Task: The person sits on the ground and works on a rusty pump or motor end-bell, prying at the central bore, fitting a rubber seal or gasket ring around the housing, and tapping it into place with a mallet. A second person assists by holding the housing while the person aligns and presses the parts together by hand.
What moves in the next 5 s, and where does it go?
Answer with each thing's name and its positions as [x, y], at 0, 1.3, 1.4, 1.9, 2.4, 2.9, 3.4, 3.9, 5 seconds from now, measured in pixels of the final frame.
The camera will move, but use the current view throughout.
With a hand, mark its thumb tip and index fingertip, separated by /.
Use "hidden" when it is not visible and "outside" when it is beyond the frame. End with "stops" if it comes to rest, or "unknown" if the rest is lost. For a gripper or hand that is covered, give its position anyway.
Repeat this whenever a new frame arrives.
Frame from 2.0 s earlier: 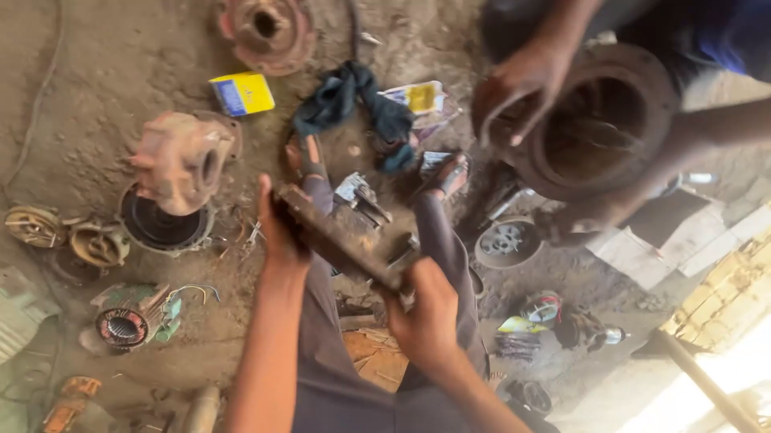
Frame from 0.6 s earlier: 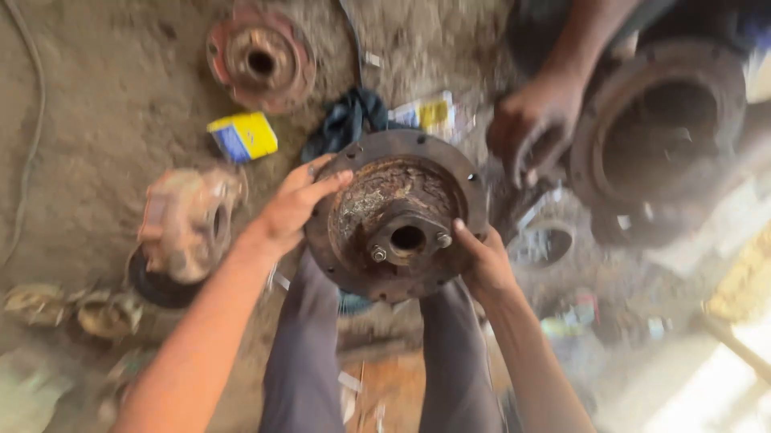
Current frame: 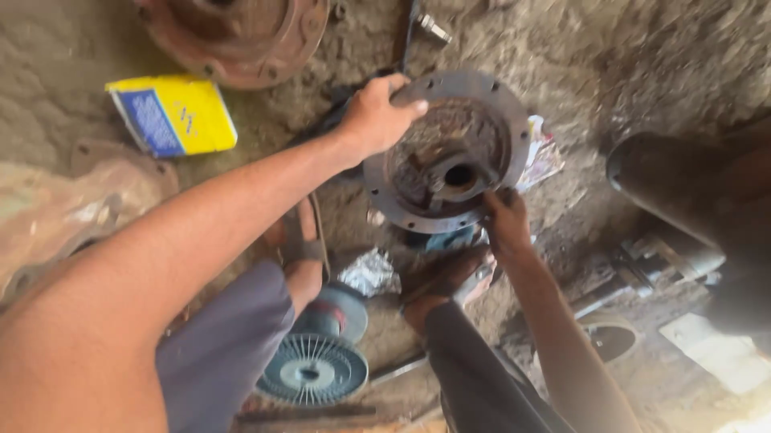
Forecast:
round rusty pump end cover: [448, 152] [445, 153] [443, 147] [440, 142] [438, 144] [434, 142] [433, 137] [435, 151] [434, 150]
small oval metal gland flange: [460, 178] hidden hidden [443, 140] [443, 140] hidden hidden hidden hidden
left hand: [429, 100]/[419, 89] [380, 150]/[394, 123] [378, 151]/[382, 138] [385, 159]/[384, 153] [394, 168]/[391, 149] [391, 171]/[385, 154] [389, 174]/[381, 157] [386, 182]/[379, 163] [400, 171]/[389, 104]
right hand: [484, 177]/[481, 175] [459, 161]/[478, 132] [460, 157]/[471, 131] [460, 151]/[482, 138] [452, 153]/[480, 140] [453, 163]/[452, 134] [461, 152]/[455, 129] [455, 149]/[466, 139] [486, 176]/[506, 157]

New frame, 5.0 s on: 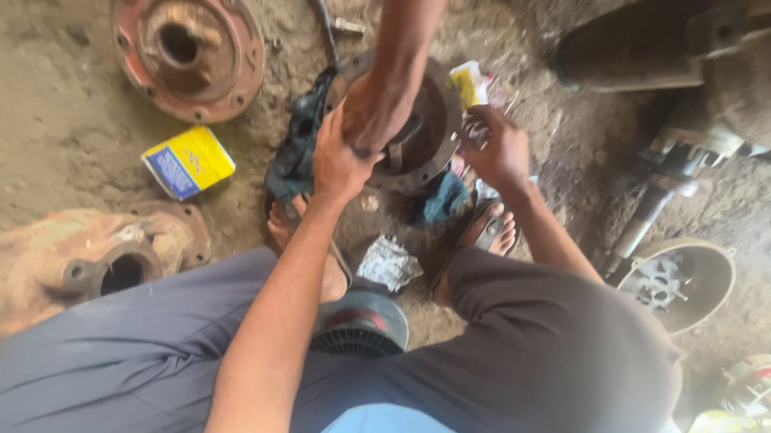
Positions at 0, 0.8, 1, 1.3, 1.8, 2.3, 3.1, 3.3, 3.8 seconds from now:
round rusty pump end cover: [395, 123] [393, 123] [395, 124] [397, 119] [392, 113] [392, 120] [392, 124] [392, 124] [371, 111]
small oval metal gland flange: hidden hidden hidden [400, 116] [398, 114] [442, 91] [481, 133] stops
left hand: [379, 157]/[345, 100] [355, 171]/[340, 159] [357, 173]/[344, 162] [356, 171]/[344, 161] [352, 173]/[344, 163] [363, 139]/[348, 119] [413, 134]/[401, 134] [405, 134]/[397, 128] [374, 118]/[362, 113]
right hand: [460, 136]/[470, 113] [387, 148]/[381, 96] [381, 148]/[384, 93] [389, 148]/[390, 86] [394, 142]/[393, 89] [426, 120]/[444, 70] [473, 147]/[489, 116] [475, 153]/[495, 123] [538, 300]/[546, 299]

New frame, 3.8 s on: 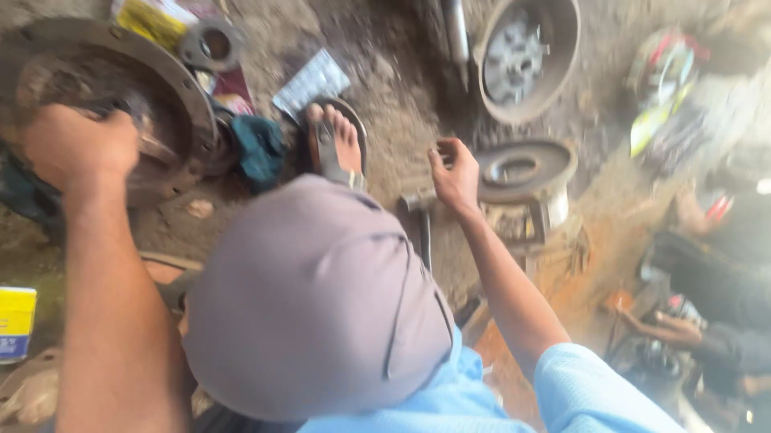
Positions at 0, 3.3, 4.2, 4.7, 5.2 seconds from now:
round rusty pump end cover: [102, 111] [135, 93] [122, 119] [115, 122] [107, 125]
left hand: [112, 117]/[96, 121] outside [86, 102]/[85, 91] unknown
right hand: [432, 150]/[440, 143] [143, 82]/[99, 62] [126, 77]/[114, 59] unknown

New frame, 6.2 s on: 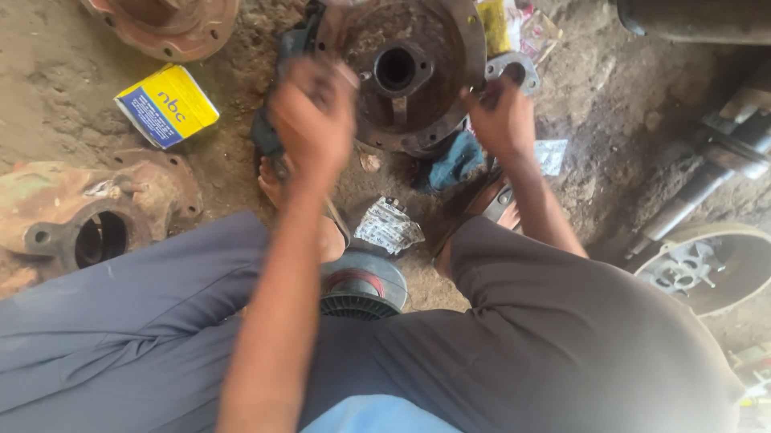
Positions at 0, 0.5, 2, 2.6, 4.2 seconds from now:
round rusty pump end cover: [400, 70] [390, 52] [344, 83] [360, 74] [444, 93]
left hand: [341, 75]/[336, 78] [432, 137]/[417, 83] [281, 7]/[279, 16] [326, 21]/[316, 28] [448, 97]/[442, 57]
right hand: [465, 93]/[483, 92] [455, 85]/[451, 95] [388, 143]/[362, 91] [407, 131]/[370, 81] [490, 8]/outside

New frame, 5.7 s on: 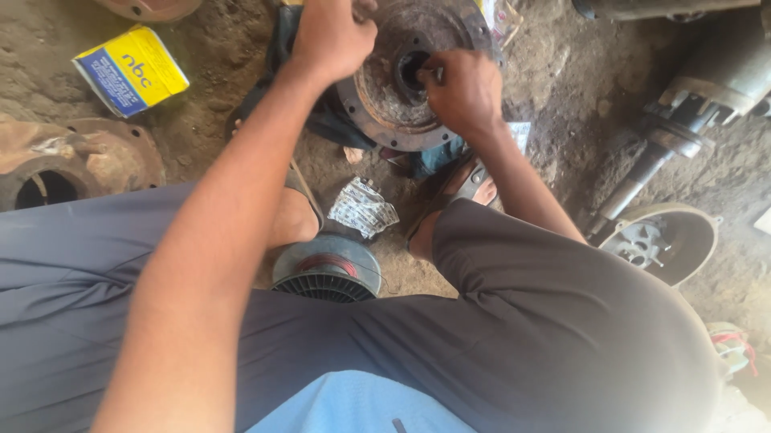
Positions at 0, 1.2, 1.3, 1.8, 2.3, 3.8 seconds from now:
round rusty pump end cover: [416, 70] [435, 66] [435, 66] [434, 66] [422, 63] [420, 65]
left hand: [374, 19]/[374, 4] [390, 68]/[388, 61] [389, 70]/[387, 62] [385, 75]/[384, 65] [452, 87]/[443, 36] outside
right hand: [425, 75]/[426, 69] [426, 65]/[436, 55] [424, 66]/[436, 56] [427, 59]/[432, 57] [484, 68]/[483, 75] [479, 27]/outside

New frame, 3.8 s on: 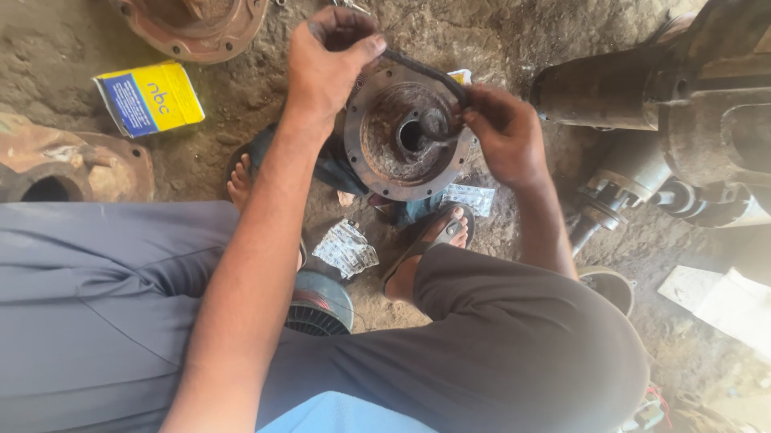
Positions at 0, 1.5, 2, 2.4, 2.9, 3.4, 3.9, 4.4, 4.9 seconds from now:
dark packing seal cord: [441, 79] [426, 114] [473, 140] [478, 102] [488, 32] [417, 73] [439, 131] [491, 139] [459, 139]
left hand: [380, 39]/[374, 28] [345, 48]/[343, 30] [406, 71]/[409, 38] [386, 77]/[384, 45] [391, 73]/[390, 35] [416, 51]/[397, 38] [438, 54]/[424, 48] [480, 63]/[468, 32] [461, 74]/[475, 48]
right hand: [466, 115]/[458, 91] [514, 169]/[512, 159] [541, 152]/[529, 138] [484, 109]/[497, 83] [479, 105]/[479, 89] [418, 113]/[419, 72] [413, 122]/[445, 62] [477, 98]/[465, 86] [478, 99]/[468, 80]

